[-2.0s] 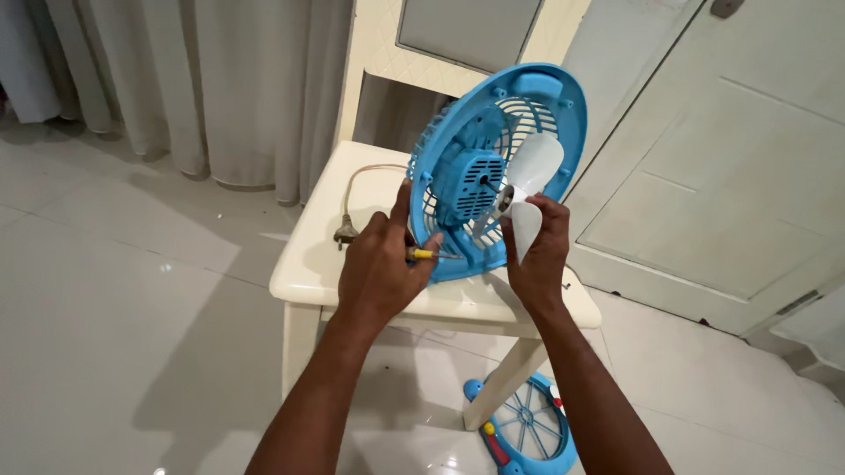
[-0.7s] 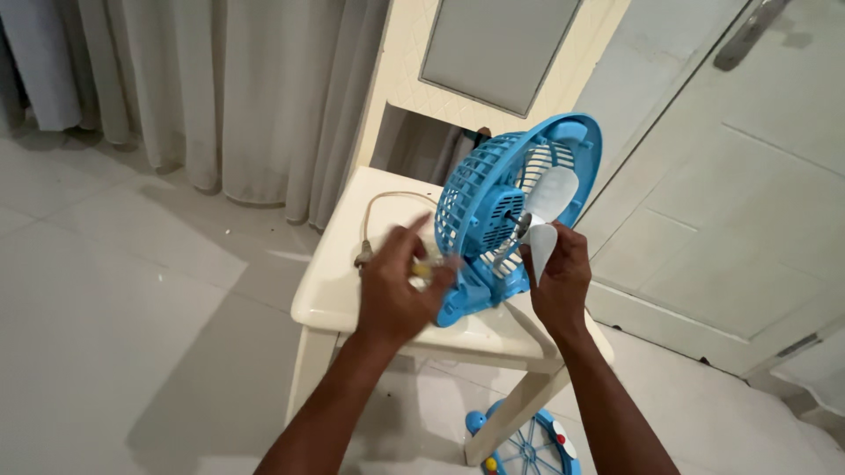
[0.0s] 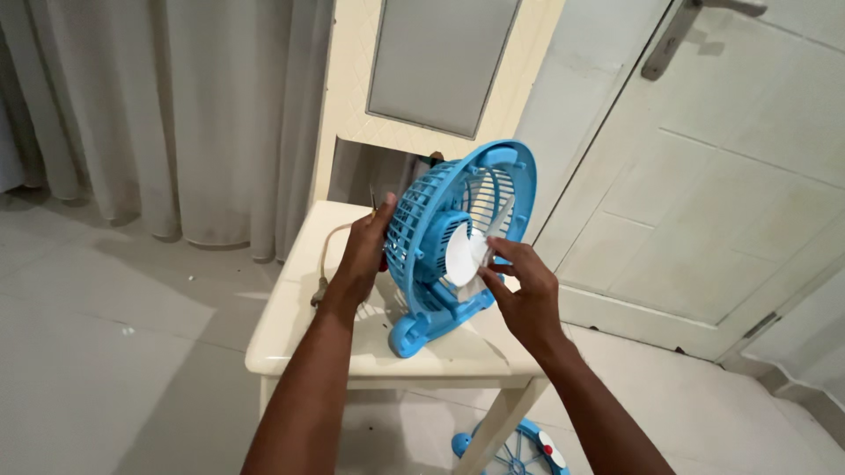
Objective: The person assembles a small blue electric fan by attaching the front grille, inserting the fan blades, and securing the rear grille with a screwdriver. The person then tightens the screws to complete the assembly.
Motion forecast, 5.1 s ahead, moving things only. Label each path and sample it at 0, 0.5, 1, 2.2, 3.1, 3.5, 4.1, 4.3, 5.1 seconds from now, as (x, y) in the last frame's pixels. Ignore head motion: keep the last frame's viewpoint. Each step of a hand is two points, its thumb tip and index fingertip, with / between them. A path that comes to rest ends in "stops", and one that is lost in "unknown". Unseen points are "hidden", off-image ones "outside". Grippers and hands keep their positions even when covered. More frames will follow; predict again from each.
blue fan body with rear grille: (456, 240) (455, 241) (462, 240) (459, 238) (457, 239) (467, 238) (456, 232) (455, 233) (450, 219)
yellow-handled screwdriver: (374, 206) hidden hidden (383, 204) (387, 249) (389, 272) (409, 320) (399, 315) (371, 274)
left hand: (391, 194)/(399, 232) (386, 197)/(396, 244) (392, 196)/(406, 240) (398, 197)/(406, 239) (395, 195)/(400, 241) (424, 254)/(397, 226) (423, 303)/(397, 256) (414, 293)/(394, 262) (388, 264)/(376, 242)
right hand: (482, 271)/(489, 238) (478, 270)/(487, 239) (481, 269)/(492, 239) (475, 258)/(484, 234) (471, 252)/(485, 234) (472, 249)/(489, 247) (484, 275)/(496, 251) (483, 282)/(487, 266) (463, 300)/(469, 287)

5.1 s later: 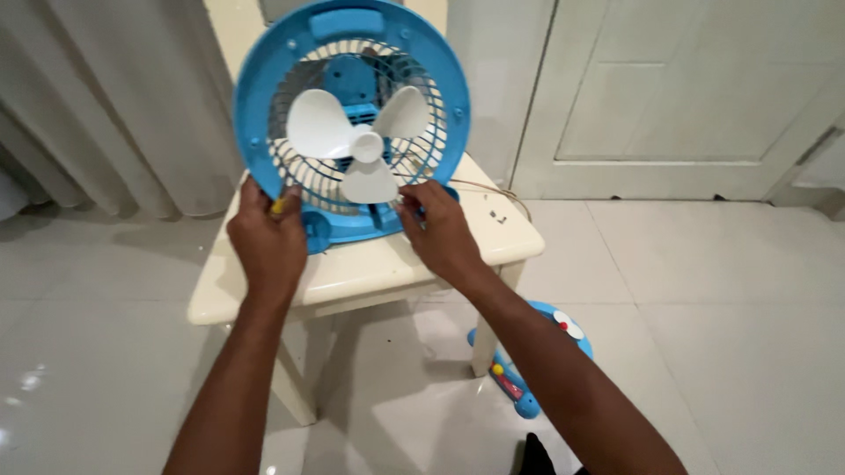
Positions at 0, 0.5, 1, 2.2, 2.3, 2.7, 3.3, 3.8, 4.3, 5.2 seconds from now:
blue fan body with rear grille: (353, 121) (341, 133) (336, 147) (332, 137) (338, 138) (344, 139) (333, 134) (335, 131) (336, 140) (340, 130)
blue cartoon-face front grille: (539, 350) (539, 350) (539, 350) (539, 350) (539, 350) (539, 350) (534, 342) (540, 335) (572, 303) (652, 207)
yellow-handled screwdriver: (279, 205) (279, 212) (275, 217) (276, 219) (278, 219) (281, 220) (273, 216) (270, 218) (269, 222) (272, 214)
left hand: (295, 190)/(274, 169) (298, 199)/(269, 171) (293, 206)/(271, 180) (293, 201)/(276, 196) (294, 201)/(278, 196) (296, 198)/(281, 197) (287, 197)/(277, 198) (281, 198)/(266, 204) (284, 209)/(278, 212) (286, 198)/(274, 196)
right hand: (397, 209)/(401, 193) (397, 209)/(397, 194) (432, 215)/(432, 202) (514, 360)/(522, 344) (511, 365)/(520, 350) (503, 377)/(516, 365) (502, 397)/(511, 366) (512, 374)/(516, 365) (536, 350)/(547, 336) (581, 282)/(604, 251)

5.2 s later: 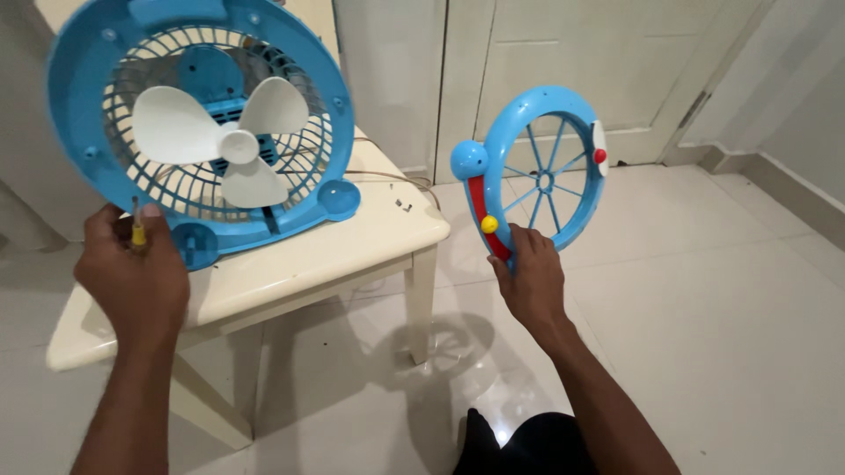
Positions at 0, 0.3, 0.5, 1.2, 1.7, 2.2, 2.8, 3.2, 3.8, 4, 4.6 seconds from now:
blue fan body with rear grille: (209, 129) (205, 125) (207, 124) (182, 126) (146, 128) (213, 139) (223, 139) (216, 132) (232, 134) stops
blue cartoon-face front grille: (543, 179) (540, 152) (514, 133) (361, 111) (304, 112) (252, 135) (229, 134) (221, 132) (239, 133) stops
yellow-handled screwdriver: (137, 232) (132, 232) (129, 236) (124, 246) (133, 265) (164, 266) (147, 265) (133, 266) (142, 263) stops
left hand: (151, 212)/(138, 211) (143, 208)/(128, 207) (138, 210)/(115, 206) (132, 214)/(110, 214) (159, 225)/(119, 212) (190, 227)/(127, 212) (165, 225)/(111, 215) (154, 221)/(114, 213) (165, 218)/(124, 201) (166, 219)/(108, 196) (174, 218)/(117, 202)
right hand: (490, 260)/(508, 227) (483, 251)/(498, 214) (463, 246)/(474, 204) (369, 238)/(348, 208) (336, 234)/(306, 211) (329, 235)/(289, 215) (362, 179)/(367, 156) (334, 232)/(347, 182) stops

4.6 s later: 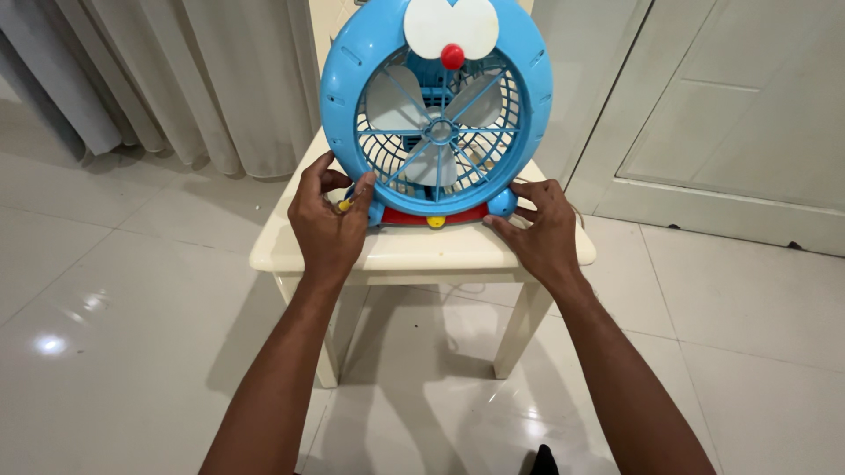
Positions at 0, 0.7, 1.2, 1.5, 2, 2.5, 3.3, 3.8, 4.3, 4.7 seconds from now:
blue fan body with rear grille: (436, 121) (434, 121) (429, 120) (429, 122) (438, 121) (441, 128) (443, 132) (434, 134) (398, 127) (395, 129)
yellow-handled screwdriver: (345, 205) (343, 203) (338, 202) (337, 203) (336, 199) (344, 203) (351, 209) (360, 225) (383, 250) (402, 256)
left hand: (373, 176)/(340, 153) (372, 176)/(340, 153) (370, 178)/(336, 154) (370, 179)/(335, 154) (374, 180)/(335, 155) (378, 229)/(360, 182) (378, 230)/(367, 189) (380, 238)/(364, 207) (401, 253)/(376, 214) (423, 255)/(395, 221)
right hand: (486, 219)/(509, 187) (488, 219)/(505, 184) (488, 219)/(506, 184) (486, 220)/(507, 183) (490, 215)/(511, 181) (495, 214)/(516, 184) (495, 223)/(515, 195) (484, 224)/(513, 176) (403, 249)/(415, 206) (415, 243)/(434, 201)

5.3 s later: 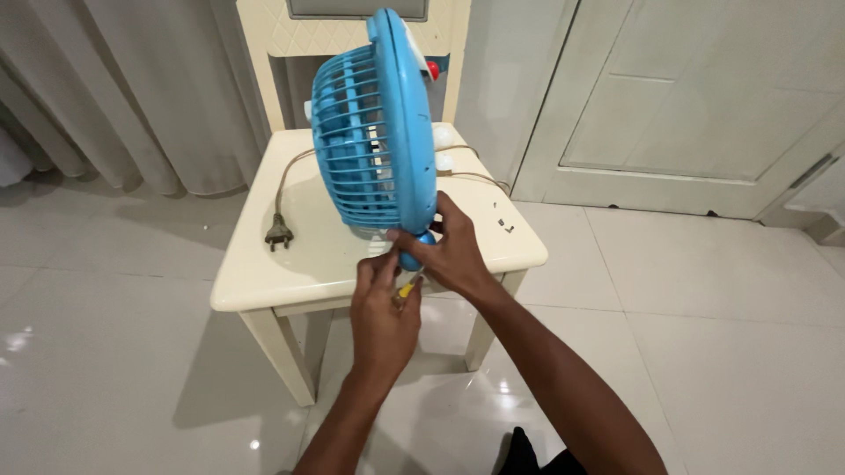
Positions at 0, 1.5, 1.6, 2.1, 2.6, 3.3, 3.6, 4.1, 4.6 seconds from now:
blue fan body with rear grille: (367, 142) (387, 169) (387, 171) (379, 169) (370, 166) (374, 173) stops
blue cartoon-face front grille: (416, 135) (450, 182) (451, 183) (452, 178) (449, 183) stops
yellow-handled screwdriver: (408, 289) (460, 108) (460, 111) (470, 113) (467, 117) stops
small screw: (495, 205) (495, 205) (495, 205) (495, 205) (495, 205) (493, 212) (489, 204) (483, 176) (475, 149)
left hand: (417, 283)/(399, 244) (473, 129)/(440, 98) (473, 130)/(440, 99) (460, 125)/(435, 105) stops
right hand: (392, 235)/(411, 203) (427, 229)/(420, 195) (430, 230)/(433, 169) (510, 204)/(497, 189) (499, 209)/(489, 204) (499, 212)/(494, 209) (491, 203)/(494, 200) (489, 184)/(481, 179) (480, 154)/(474, 145)

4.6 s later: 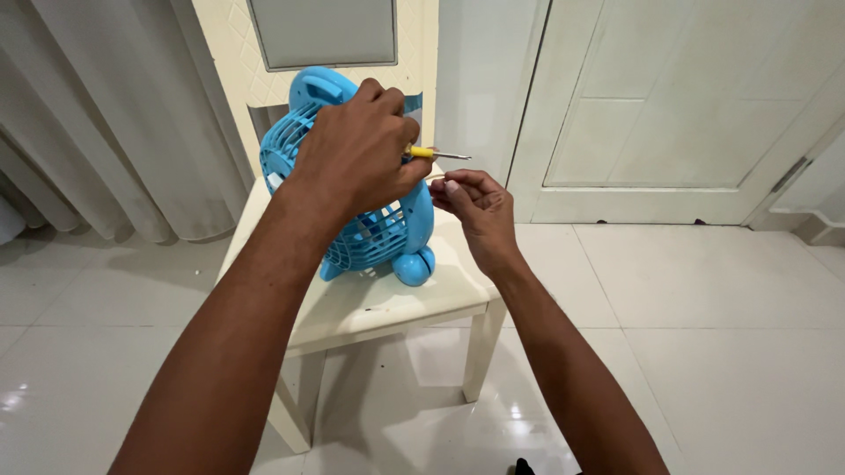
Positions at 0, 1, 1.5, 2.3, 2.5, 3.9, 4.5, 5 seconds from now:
blue fan body with rear grille: (354, 205) (360, 200) (354, 180) (353, 168) (354, 167) (350, 168) (343, 182) (342, 185)
blue cartoon-face front grille: (422, 215) (421, 209) (418, 198) (414, 174) (413, 173) (407, 167) (394, 166) (397, 172)
yellow-handled screwdriver: (429, 153) (428, 147) (422, 122) (434, 172) (434, 172) (399, 199) (355, 204) (350, 210)
small screw: (445, 179) (450, 156) (440, 164) (435, 171) (434, 172) hidden hidden hidden
left hand: (422, 164)/(401, 143) (437, 164)/(410, 131) (383, 153)/(404, 119) (396, 200)/(423, 166) (391, 205)/(422, 171) (401, 205)/(414, 168) (354, 221)/(363, 186) (351, 221)/(363, 188)
right hand: (451, 184)/(445, 176) (456, 159)/(439, 160) (450, 161)/(435, 164) (449, 165)/(431, 169) (446, 165)/(429, 169) (430, 177)/(422, 150) (416, 223)/(412, 179) (412, 232)/(404, 195)

